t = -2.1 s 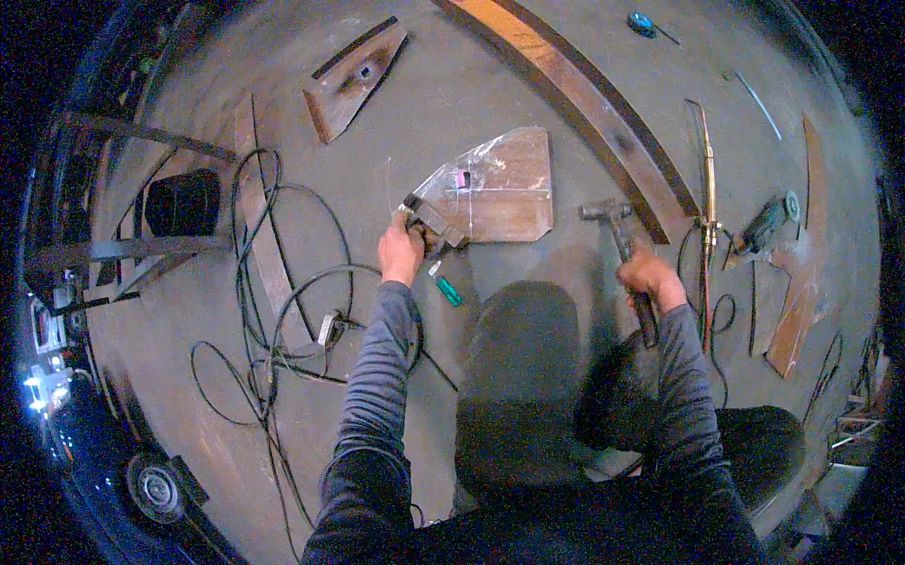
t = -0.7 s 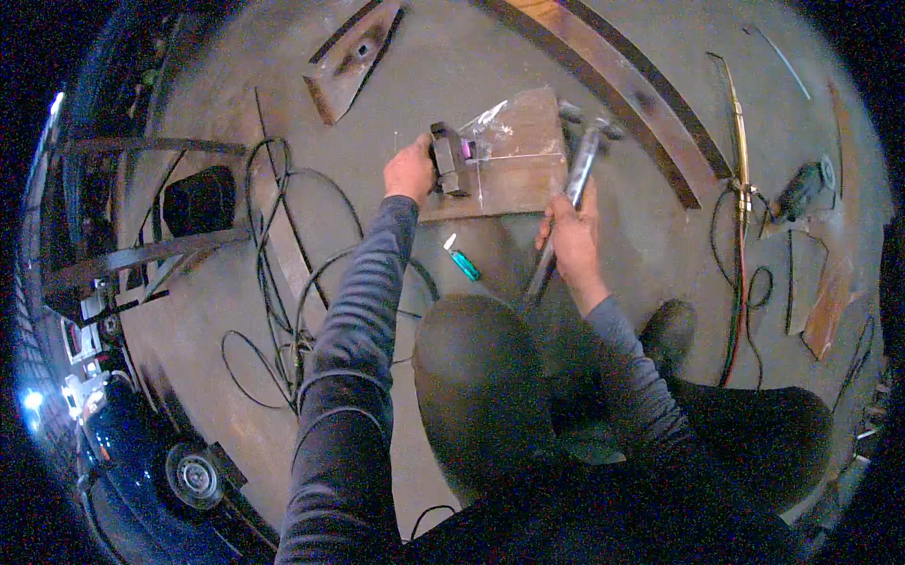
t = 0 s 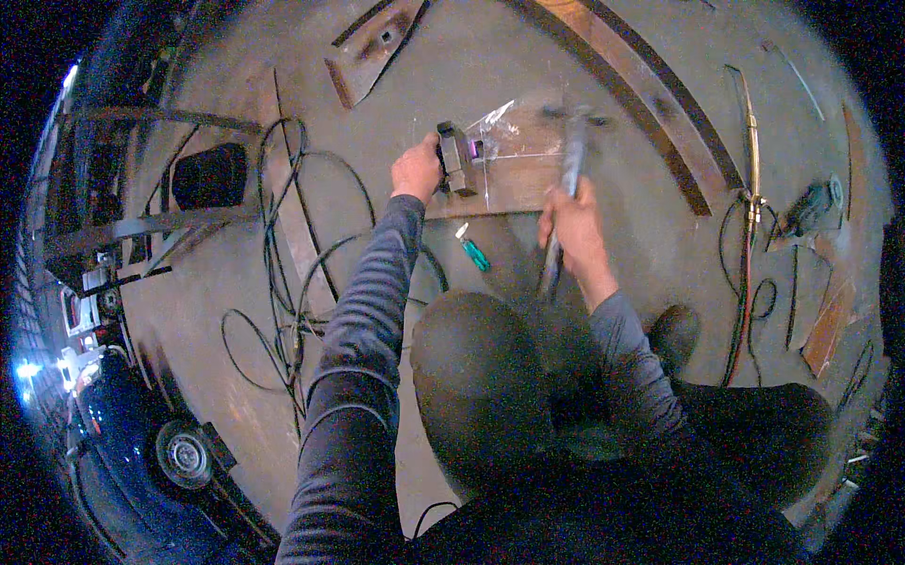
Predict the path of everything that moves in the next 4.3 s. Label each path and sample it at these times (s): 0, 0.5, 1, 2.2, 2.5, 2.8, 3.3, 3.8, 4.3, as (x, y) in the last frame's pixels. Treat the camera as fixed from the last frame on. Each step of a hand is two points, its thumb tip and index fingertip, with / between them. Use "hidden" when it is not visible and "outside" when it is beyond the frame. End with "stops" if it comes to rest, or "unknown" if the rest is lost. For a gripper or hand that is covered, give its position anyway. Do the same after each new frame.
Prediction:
metal-handled hammer: (568, 177) (584, 143) (655, 22) (648, 221) (653, 216) (649, 166) (585, 170) (516, 221) (513, 208)
dark metal bracket with ring: (454, 158) (458, 165) (475, 158) (464, 189) (471, 196) (479, 183) (474, 188) (464, 172) (464, 172)
tapered steel plate with square hole and chalk lines: (509, 162) (509, 162) (509, 162) (507, 151) (513, 158) (523, 147) (520, 151) (512, 152) (512, 152)
left hand: (427, 156)/(431, 146) (438, 157)/(438, 151) (454, 155)/(452, 147) (450, 184)/(441, 193) (449, 182)/(455, 199) (452, 168)/(459, 193) (452, 172)/(458, 196) (363, 441)/(364, 446) (406, 419)/(406, 428)
right hand: (547, 195)/(552, 181) (575, 157)/(583, 162) (651, 42)/(655, 48) (648, 236)/(652, 225) (648, 227)/(653, 229) (613, 177)/(617, 183) (545, 189)/(551, 190) (488, 238)/(494, 244) (480, 222)/(485, 231)

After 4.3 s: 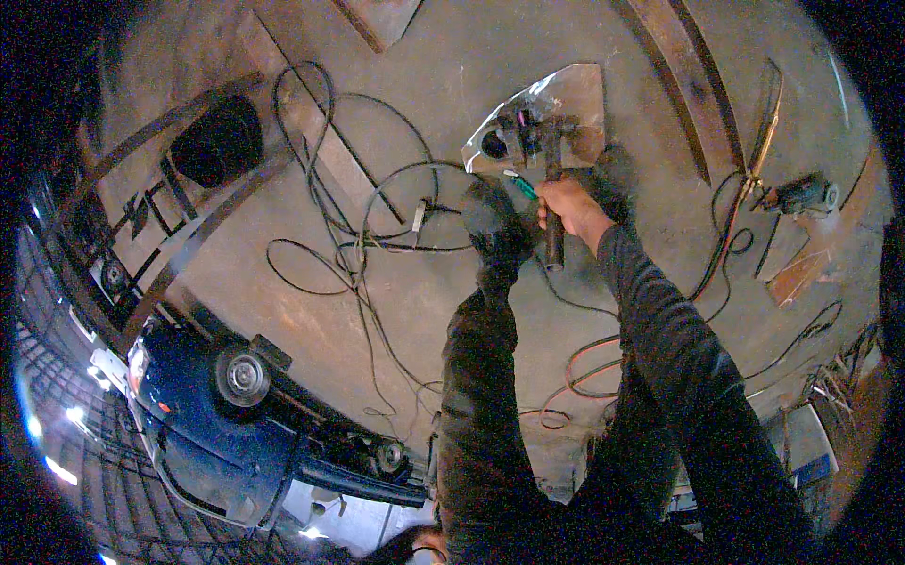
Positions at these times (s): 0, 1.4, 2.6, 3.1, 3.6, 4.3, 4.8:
metal-handled hammer: (553, 179) (576, 182) (557, 168) (521, 186) (560, 181) (527, 186) (550, 179)
dark metal bracket with ring: (508, 140) (493, 142) (494, 139) (468, 146) (492, 138) (476, 141) (473, 145)
tapered steel plate with square hole and chalk lines: (549, 123) (544, 126) (539, 123) (518, 121) (542, 124) (531, 121) (521, 126)
left hand: (481, 324)/(479, 327) (472, 154)/(457, 147) (481, 154)/(464, 152) (472, 153)/(446, 142) (471, 154)/(450, 145) (479, 153)/(460, 142) (470, 156)/(442, 140)
right hand: (528, 190)/(532, 197) (553, 178)/(554, 181) (539, 173)/(545, 167) (527, 192)/(532, 190) (530, 186)/(530, 190) (533, 190)/(534, 188) (533, 181)/(535, 181)

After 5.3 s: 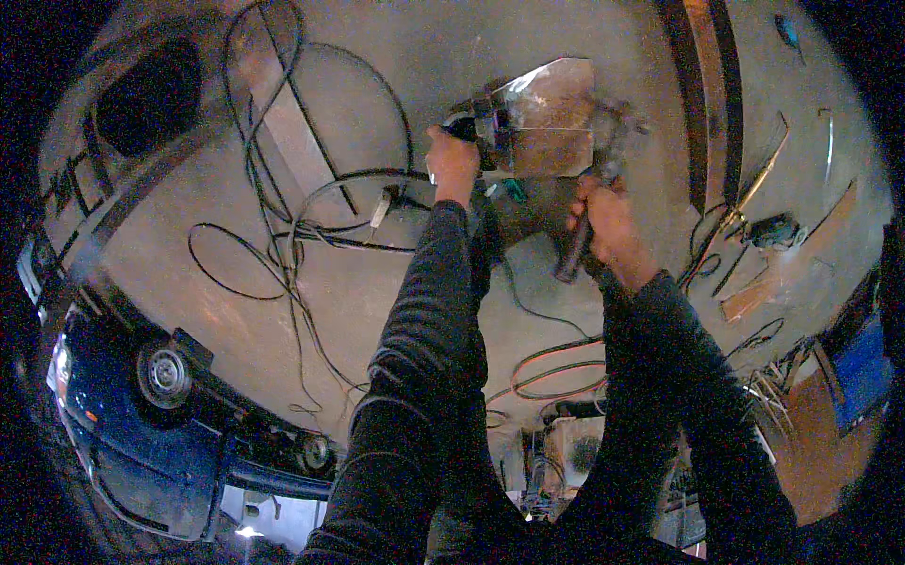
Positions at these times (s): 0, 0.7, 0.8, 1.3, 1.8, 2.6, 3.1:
metal-handled hammer: (600, 177) (578, 195) (601, 169) (666, 164) (685, 127) (685, 72) (677, 77)
dark metal bracket with ring: (478, 133) (484, 127) (476, 131) (479, 127) (470, 102) (407, 47) (407, 47)
left hand: (464, 143)/(434, 132) (467, 140)/(438, 127) (465, 144)/(435, 128) (468, 135)/(446, 123) (446, 114)/(435, 108) (372, 96)/(368, 105) (443, 141)/(429, 146)
right hand: (570, 192)/(570, 197) (558, 197)/(557, 204) (558, 186)/(555, 193) (658, 196)/(658, 195) (691, 159)/(693, 147) (693, 67)/(696, 66) (686, 88)/(689, 85)

